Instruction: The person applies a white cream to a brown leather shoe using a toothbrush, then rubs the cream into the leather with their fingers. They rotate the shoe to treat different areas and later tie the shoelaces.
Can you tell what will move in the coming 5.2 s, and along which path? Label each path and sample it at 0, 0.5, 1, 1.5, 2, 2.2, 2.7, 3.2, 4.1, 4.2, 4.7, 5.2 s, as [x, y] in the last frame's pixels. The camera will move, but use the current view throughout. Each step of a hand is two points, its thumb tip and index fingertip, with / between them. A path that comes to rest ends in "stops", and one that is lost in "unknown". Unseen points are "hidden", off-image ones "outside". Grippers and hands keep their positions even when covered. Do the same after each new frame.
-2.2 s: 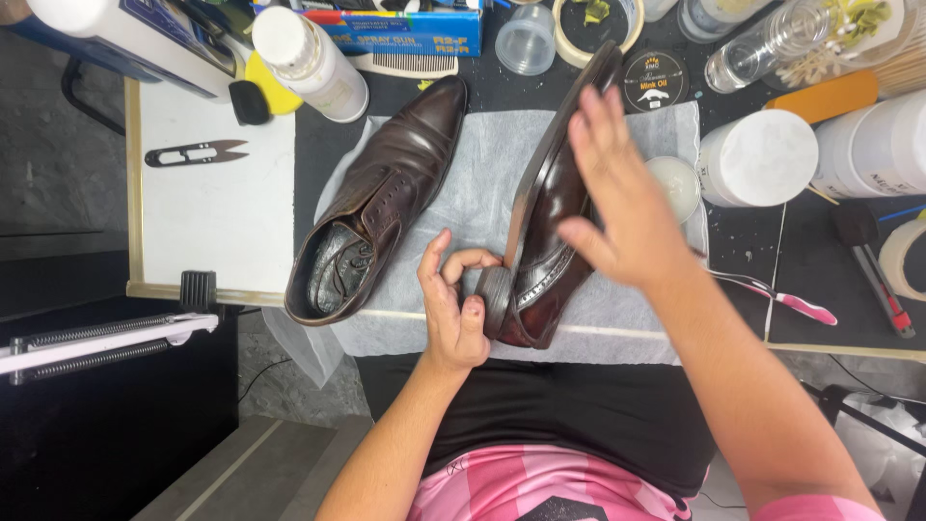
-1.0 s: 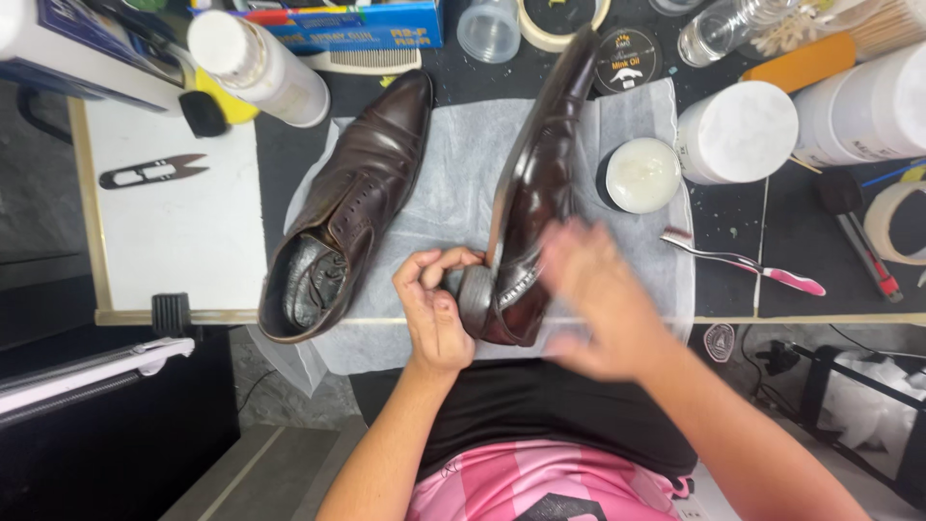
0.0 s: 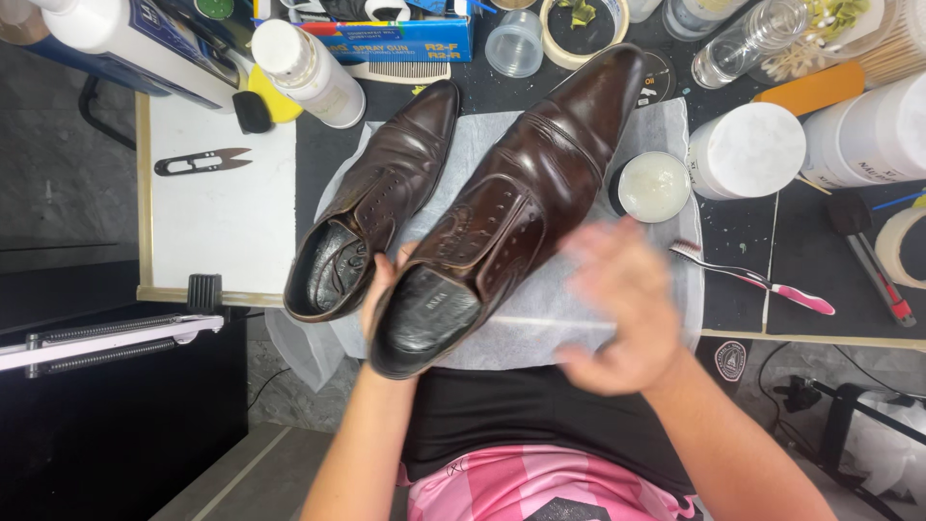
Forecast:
brown leather shoe: [506, 214] [561, 282] [525, 240] [515, 204] [518, 194] [521, 205] [519, 194] [504, 229] [513, 292] [515, 291] [534, 215] [536, 217]
left hand: [376, 251]/[430, 247] [388, 248]/[461, 261] [386, 258]/[457, 249] [407, 261]/[459, 240] [404, 264]/[458, 239] [395, 266]/[457, 242] [405, 263]/[457, 239] [344, 290]/[425, 241] [384, 391]/[403, 322] [378, 389]/[402, 323] [434, 375]/[432, 287] [397, 305]/[431, 254]
right hand: [554, 343]/[578, 274] [792, 284]/[701, 142] [802, 219]/[726, 109] [522, 335]/[565, 223] [490, 351]/[494, 257] [520, 303]/[531, 214] [484, 348]/[478, 274] [541, 291]/[558, 172] [572, 302]/[515, 228] [600, 242]/[554, 167] [503, 389]/[475, 304] [646, 226]/[667, 186]

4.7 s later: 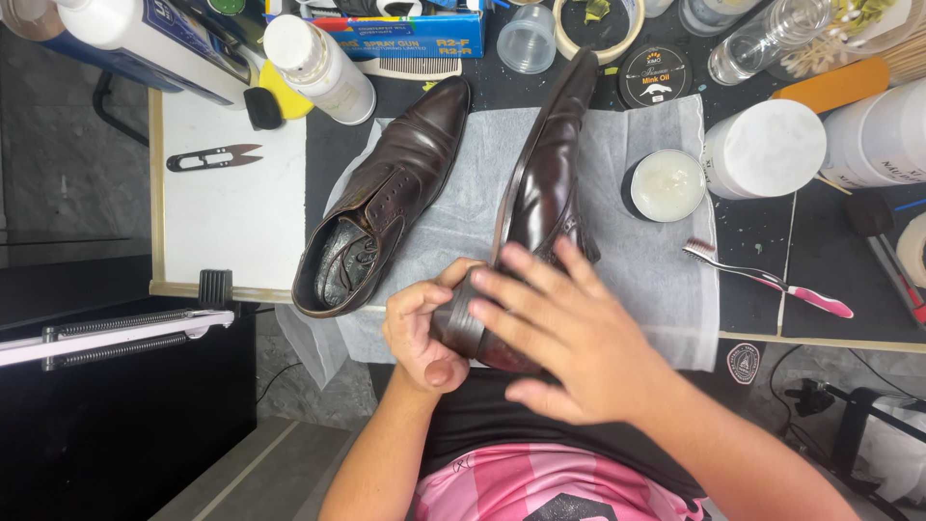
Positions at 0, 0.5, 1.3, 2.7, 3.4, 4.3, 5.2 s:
brown leather shoe: [543, 217] [544, 219] [586, 230] [576, 238] [560, 231] stops
pink and white toothbrush: [770, 282] [770, 282] [770, 282] [770, 282] [770, 282] [784, 290] [760, 259]
left hand: [442, 378]/[440, 289] [405, 307]/[438, 256] [572, 355]/[515, 251] [556, 390]/[514, 288] [565, 368]/[504, 264] [554, 365]/[511, 256] [555, 369]/[508, 248]
right hand: [511, 393]/[483, 307] [657, 228]/[678, 186] [646, 399]/[672, 363] [594, 401]/[584, 347] [587, 383]/[589, 352] [764, 281]/[765, 262] [744, 250]/[755, 238]

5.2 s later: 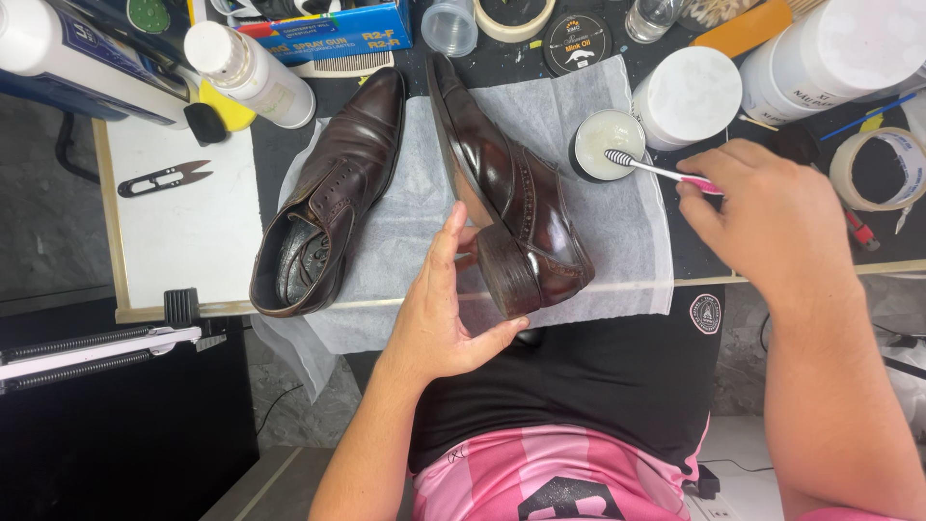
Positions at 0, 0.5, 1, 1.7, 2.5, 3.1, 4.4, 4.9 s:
brown leather shoe: [506, 191] [509, 186] [509, 187] [521, 182] [524, 166] [513, 161] [504, 165] [473, 182]
pink and white toothbrush: [680, 178] [625, 263] [619, 267] [633, 309] [623, 297] [609, 273] [628, 242] [593, 257]
left hand: [522, 326]/[455, 209] [524, 324]/[449, 202] [527, 327]/[448, 203] [556, 311]/[460, 197] [563, 297]/[446, 188] [560, 288]/[442, 182] [537, 294]/[435, 192] [491, 308]/[387, 212]
right hand: [684, 187]/[692, 175] [647, 277]/[635, 254] [645, 287]/[630, 256] [636, 329]/[635, 303] [622, 302]/[630, 284] [605, 283]/[616, 260] [629, 262]/[630, 242] [584, 261]/[588, 239]

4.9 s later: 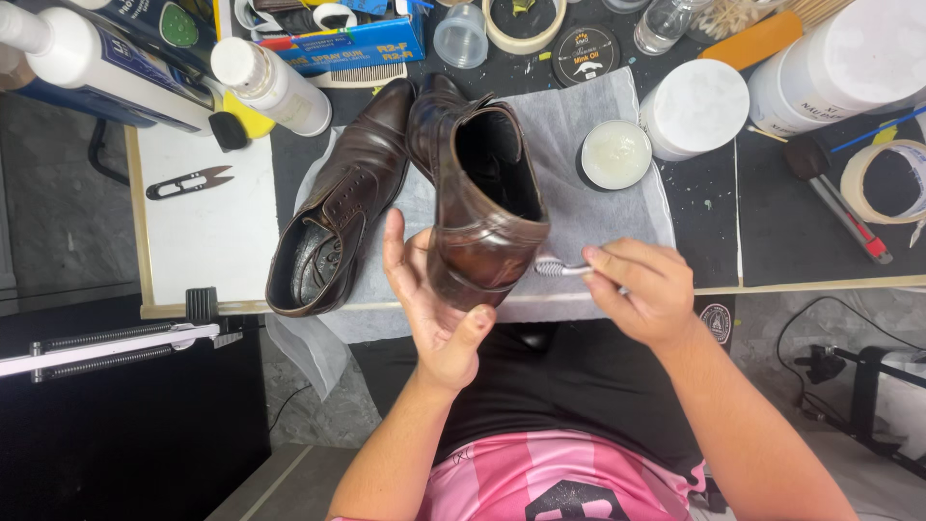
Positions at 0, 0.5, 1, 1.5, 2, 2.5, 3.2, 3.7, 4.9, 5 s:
brown leather shoe: [475, 191] [446, 196] [422, 191] [405, 183] [447, 185] [482, 180] [502, 178] stops
pink and white toothbrush: [590, 268] [547, 251] [512, 242] [493, 225] [587, 227] [628, 242] [660, 229] stops
left hand: [487, 314]/[391, 217] [429, 321]/[367, 225] [398, 311]/[355, 223] [378, 304]/[342, 220] [438, 318]/[376, 218] [497, 318]/[441, 210] [533, 309]/[452, 195] [539, 307]/[457, 189] [537, 302]/[444, 180] [540, 304]/[448, 184]
right hand: [584, 271]/[588, 250] [553, 253]/[544, 230] [524, 243]/[511, 214] [508, 224]/[493, 195] [598, 230]/[592, 202] [632, 208]/[634, 174] [563, 314]/[558, 287] [549, 308]/[551, 251] [555, 302]/[539, 223] [574, 300]/[557, 220]

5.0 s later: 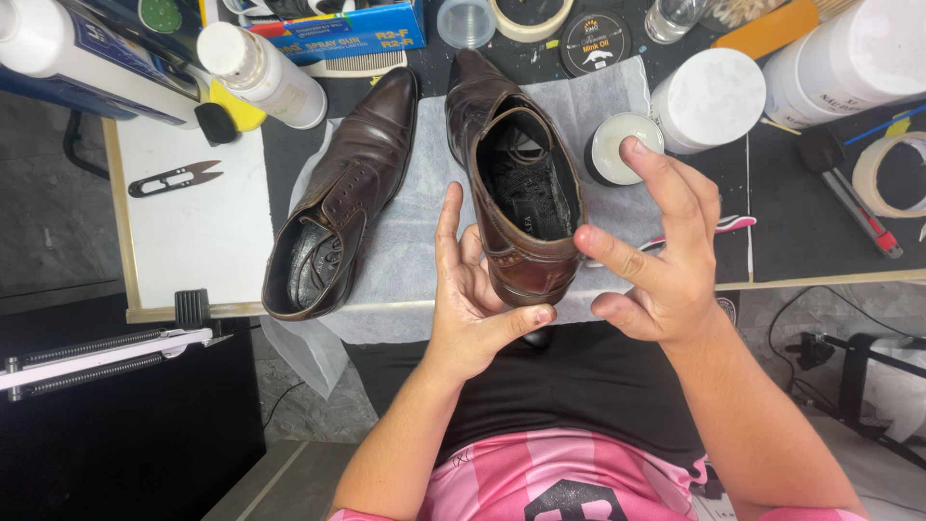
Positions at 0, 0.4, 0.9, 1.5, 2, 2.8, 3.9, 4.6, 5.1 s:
brown leather shoe: [514, 174] [513, 174] [496, 160] [492, 167] [491, 169] [496, 168] [507, 164] stops
left hand: [551, 311]/[451, 185] [545, 318]/[457, 201] [510, 310]/[420, 231] [530, 297]/[421, 189] [533, 304]/[435, 193] [538, 299]/[438, 200] [448, 260]/[378, 196] [586, 308]/[473, 235] [583, 281]/[479, 203]
right hand: [591, 309]/[571, 225] [592, 263]/[565, 177] [574, 296]/[551, 225] [539, 326]/[550, 251] [612, 256]/[624, 201] [587, 277]/[565, 234] [625, 200]/[632, 145] [603, 296]/[564, 280] [603, 286]/[558, 267]

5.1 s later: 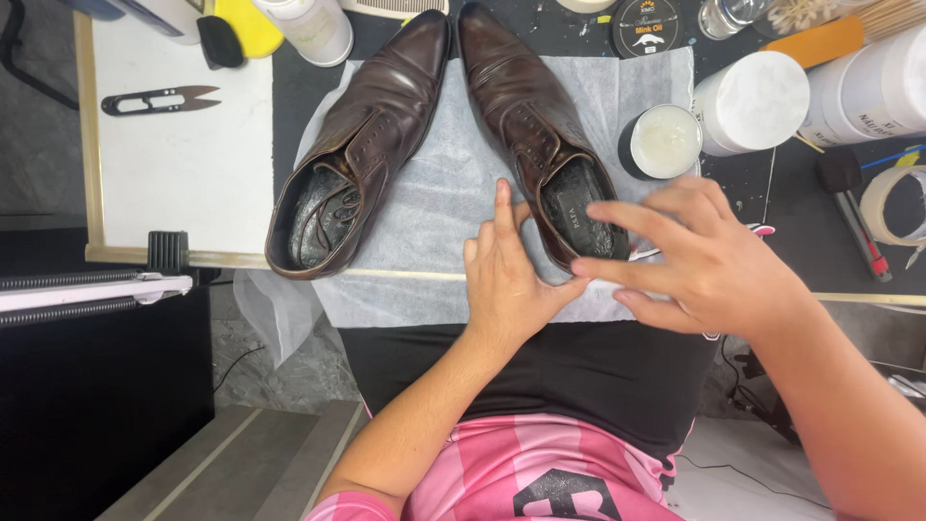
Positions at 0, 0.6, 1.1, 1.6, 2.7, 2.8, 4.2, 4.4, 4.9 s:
brown leather shoe: [538, 145] [544, 148] [548, 151] [560, 173] [591, 176] [589, 167] [575, 155] stops
left hand: [588, 281]/[498, 185] [584, 280]/[499, 185] [586, 288]/[498, 186] [585, 312]/[496, 187] [591, 316]/[525, 180] [589, 315]/[529, 182] [580, 302]/[532, 202] stops
right hand: [618, 290]/[578, 266] [617, 284]/[596, 262] [601, 304]/[582, 285] [619, 320]/[628, 267] [607, 340]/[602, 294] [600, 336]/[591, 294] [537, 291]/[551, 227] [549, 345]/[564, 280] [544, 322]/[567, 259]

